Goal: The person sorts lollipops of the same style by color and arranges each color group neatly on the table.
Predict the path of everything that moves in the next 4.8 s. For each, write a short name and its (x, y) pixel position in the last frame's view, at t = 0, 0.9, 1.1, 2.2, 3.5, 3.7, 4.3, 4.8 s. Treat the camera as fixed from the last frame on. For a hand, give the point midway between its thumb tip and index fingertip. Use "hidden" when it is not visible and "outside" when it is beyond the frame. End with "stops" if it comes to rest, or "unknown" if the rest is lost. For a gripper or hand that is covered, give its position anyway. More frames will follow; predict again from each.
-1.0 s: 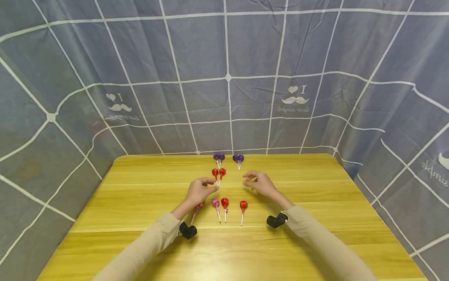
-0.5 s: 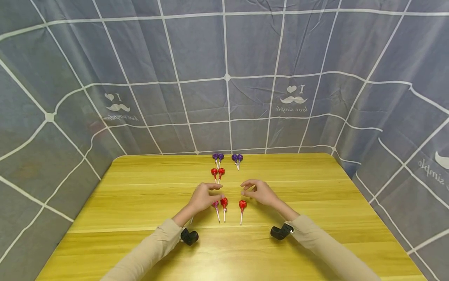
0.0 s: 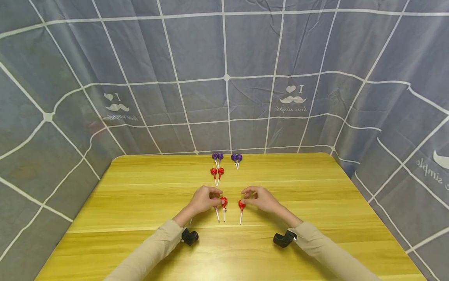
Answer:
red lollipop: (224, 204) (224, 203) (224, 202) (225, 194) (233, 173) stops
red lollipop: (241, 206) (242, 206) (241, 206) (243, 202) (242, 174) stops
left hand: (220, 199) (223, 201) (223, 201) (224, 194) (232, 172) stops
right hand: (239, 199) (238, 204) (239, 205) (240, 201) (241, 171) stops

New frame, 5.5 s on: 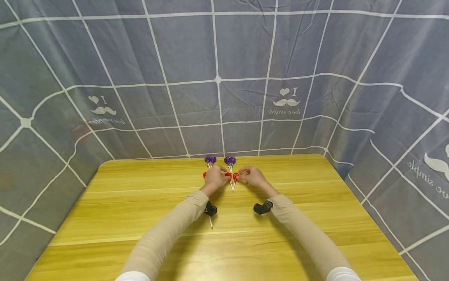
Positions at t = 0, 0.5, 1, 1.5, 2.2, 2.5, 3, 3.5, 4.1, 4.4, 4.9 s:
pink lollipop: (210, 220) (210, 220) (210, 220) (210, 220) (210, 220) (210, 220) (202, 211) (203, 210) (203, 210) (204, 212) (209, 208)
left hand: (226, 175) (224, 174) (216, 182) (199, 191) (186, 205) (189, 207) (188, 210) (189, 211) (189, 211) (190, 210) (193, 205)
right hand: (236, 175) (234, 174) (231, 180) (226, 192) (211, 207) (205, 206) (202, 209) (203, 210) (203, 210) (203, 210) (206, 205)

